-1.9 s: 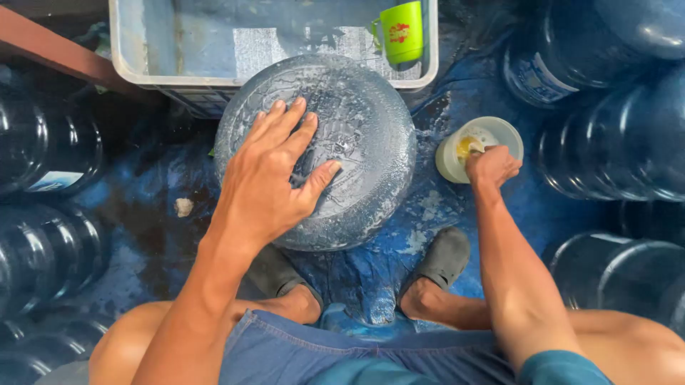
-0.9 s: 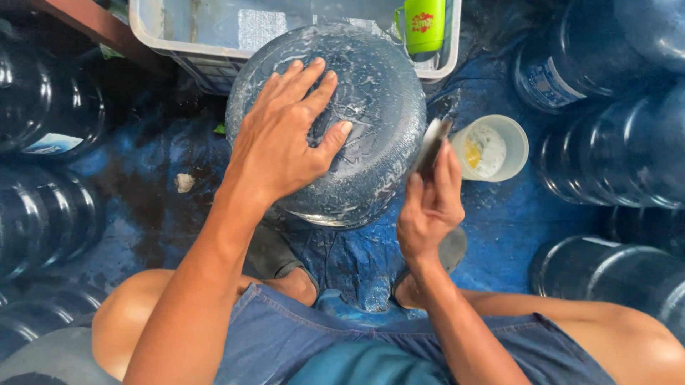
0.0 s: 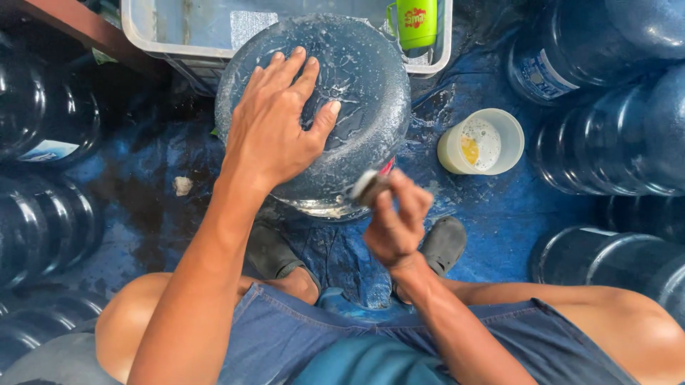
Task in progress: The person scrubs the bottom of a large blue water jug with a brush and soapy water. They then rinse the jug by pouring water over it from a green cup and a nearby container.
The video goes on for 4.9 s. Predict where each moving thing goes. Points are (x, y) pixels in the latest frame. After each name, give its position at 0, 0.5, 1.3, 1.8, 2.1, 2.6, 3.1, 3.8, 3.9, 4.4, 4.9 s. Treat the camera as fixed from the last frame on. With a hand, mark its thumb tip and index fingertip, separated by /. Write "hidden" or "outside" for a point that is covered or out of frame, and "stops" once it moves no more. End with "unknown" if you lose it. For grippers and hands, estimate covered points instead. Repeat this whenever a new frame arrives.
large blue water jug: (312, 118) (324, 120) (351, 134) (353, 142) (360, 145) (362, 152) (350, 153) (355, 165) (356, 165) (359, 169) (373, 173)
small brown scrub brush: (371, 187) (419, 149) (390, 201) (431, 156) (435, 157) (429, 185) (390, 228) (387, 228) (450, 159) (385, 224) (392, 192)
left hand: (335, 106)/(314, 61) (348, 113)/(328, 65) (360, 128)/(365, 90) (368, 141)/(371, 103) (375, 148)/(381, 109) (372, 156)/(386, 123) (374, 152)/(375, 129) (382, 165)/(386, 147) (381, 165)/(389, 145) (386, 164)/(394, 150) (389, 156)/(406, 125)
right hand: (382, 203)/(382, 196) (422, 172)/(430, 155) (426, 243)/(387, 203) (472, 194)/(442, 159) (475, 193)/(446, 160) (452, 229)/(441, 190) (417, 269)/(399, 235) (416, 297)/(394, 228) (477, 191)/(452, 160) (410, 279)/(390, 227) (418, 248)/(403, 198)

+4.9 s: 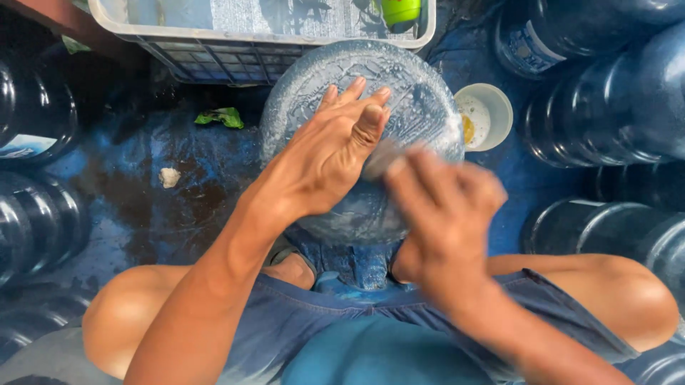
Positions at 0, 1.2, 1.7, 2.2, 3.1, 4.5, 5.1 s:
large blue water jug: (362, 142) (339, 126) (317, 109) (300, 98) (298, 108) (328, 118) (334, 119)
small brown scrub brush: (383, 163) (438, 162) (360, 194) (318, 204) (401, 146) (398, 126) (399, 125)
left hand: (376, 118)/(394, 94) (391, 134)/(359, 101) (371, 134)/(328, 68) (351, 107)/(295, 45) (335, 135)/(303, 65) (345, 136)/(350, 84) (341, 126)/(357, 87)
right hand: (412, 219)/(394, 168) (443, 194)/(446, 170) (371, 218)/(365, 211) (316, 217)/(308, 219) (395, 169)/(414, 150) (444, 160)/(396, 131) (439, 170)/(400, 128)

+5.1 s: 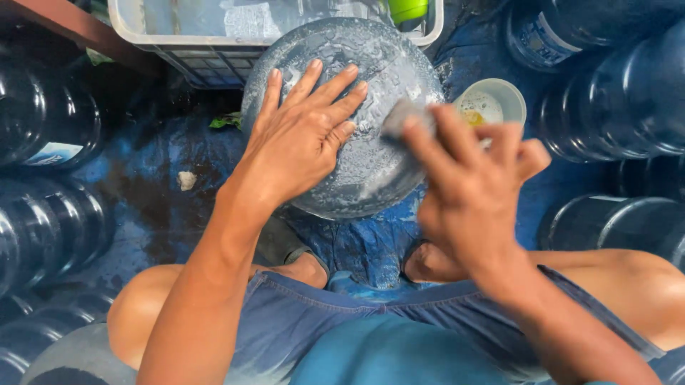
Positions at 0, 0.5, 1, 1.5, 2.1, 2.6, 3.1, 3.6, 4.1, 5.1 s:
large blue water jug: (342, 118) (342, 126) (349, 132) (365, 149) (374, 155) (376, 164) (353, 146) (332, 122) (314, 116) (328, 124)
small brown scrub brush: (407, 121) (380, 146) (404, 148) (409, 140) (343, 203) (400, 129) (389, 208) (443, 142) (368, 196) (381, 174)
left hand: (350, 124)/(365, 86) (340, 130)/(365, 98) (351, 141)/(376, 112) (366, 136)/(384, 87) (330, 112)/(371, 60) (290, 103)/(353, 53) (370, 147)/(372, 82) (362, 135)/(354, 79) (356, 123)/(341, 83) (361, 128)/(369, 104)
right hand: (448, 164)/(407, 123) (430, 170)/(384, 145) (450, 186)/(406, 153) (447, 168)/(411, 139) (382, 246)/(334, 203) (425, 194)/(403, 131) (422, 245)/(389, 206) (439, 175)/(453, 147) (380, 219)/(368, 205) (412, 223)/(382, 182)

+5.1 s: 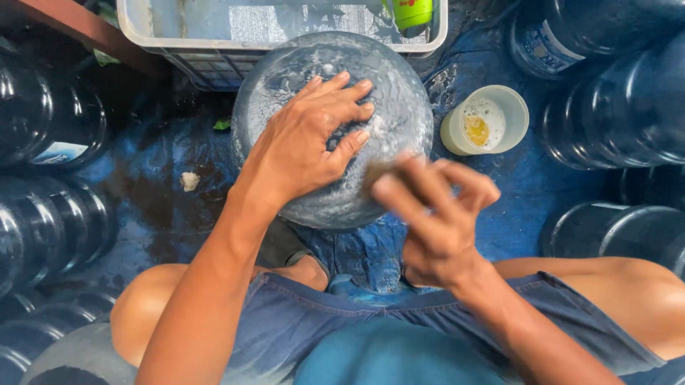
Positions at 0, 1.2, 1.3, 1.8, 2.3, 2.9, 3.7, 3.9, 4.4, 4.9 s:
large blue water jug: (332, 129) (348, 140) (348, 144) (353, 151) (327, 130) (316, 126) (317, 122) (316, 121) (297, 116) (328, 128)
small brown scrub brush: (383, 180) (413, 147) (368, 220) (452, 140) (400, 203) (396, 169) (353, 204) (414, 152) (334, 183) (402, 144)
left hand: (364, 134)/(373, 111) (377, 130)/(393, 122) (376, 130)/(393, 121) (391, 145)/(396, 122) (375, 152)/(369, 94) (364, 138)/(358, 92) (358, 112)/(356, 69) (363, 104)/(348, 57) (339, 73)/(333, 66) (362, 144)/(377, 107)
right hand: (413, 229)/(384, 188) (452, 203)/(408, 148) (411, 264)/(356, 223) (467, 169)/(451, 136) (402, 218)/(409, 212) (399, 195)/(403, 179) (359, 239)/(350, 220) (405, 176)/(421, 158) (340, 211)/(334, 193) (435, 171)/(402, 152)

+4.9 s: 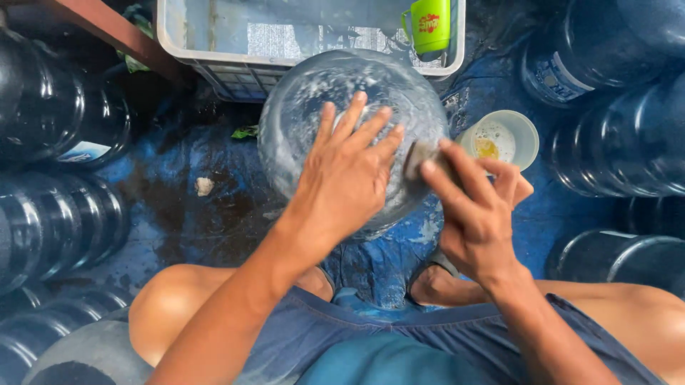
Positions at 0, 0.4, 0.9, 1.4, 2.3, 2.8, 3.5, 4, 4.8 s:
large blue water jug: (354, 143) (386, 159) (405, 193) (395, 196) (399, 186) (402, 194) (402, 193) (400, 184) (394, 179)
small brown scrub brush: (425, 161) (435, 201) (417, 146) (417, 103) (371, 139) (363, 141) (352, 140) (467, 108) (395, 101)
left hand: (386, 160)/(402, 126) (376, 184)/(374, 160) (382, 219)/(359, 197) (379, 221)/(351, 203) (375, 207)/(302, 158) (384, 215)/(316, 160) (375, 214)/(315, 163) (365, 203)/(312, 156) (357, 201)/(319, 153)
right hand: (455, 190)/(425, 169) (475, 238)/(435, 204) (456, 199)/(408, 151) (452, 155)/(409, 105) (432, 180)/(366, 146) (428, 177)/(359, 149) (399, 178)/(348, 146) (492, 143)/(468, 92) (433, 154)/(388, 103)

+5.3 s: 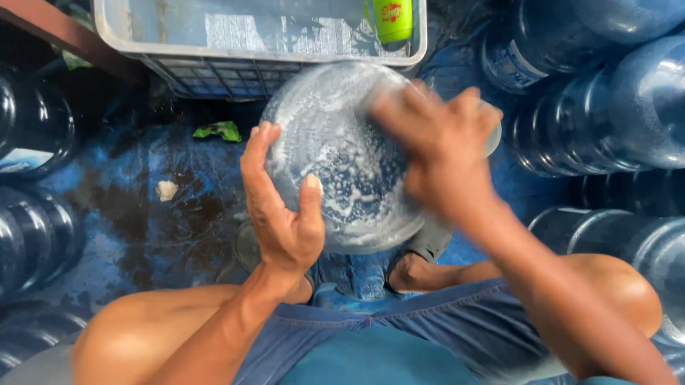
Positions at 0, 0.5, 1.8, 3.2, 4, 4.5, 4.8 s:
large blue water jug: (351, 157) (352, 153) (336, 143) (328, 158) (343, 165) (348, 174) (335, 169)
small brown scrub brush: (385, 103) (402, 164) (401, 157) (382, 211) (345, 74) (370, 87) (396, 91)
left hand: (306, 178)/(266, 135) (298, 169)/(271, 120) (264, 145)/(314, 129) (322, 164)/(339, 133) (347, 180)/(360, 137) (357, 197)/(369, 151) (343, 185)/(351, 141)
right hand: (427, 160)/(373, 104) (463, 199)/(400, 170) (449, 196)/(400, 164) (415, 243)/(376, 218) (380, 113)/(335, 71) (407, 127)/(359, 81) (436, 137)/(383, 91)

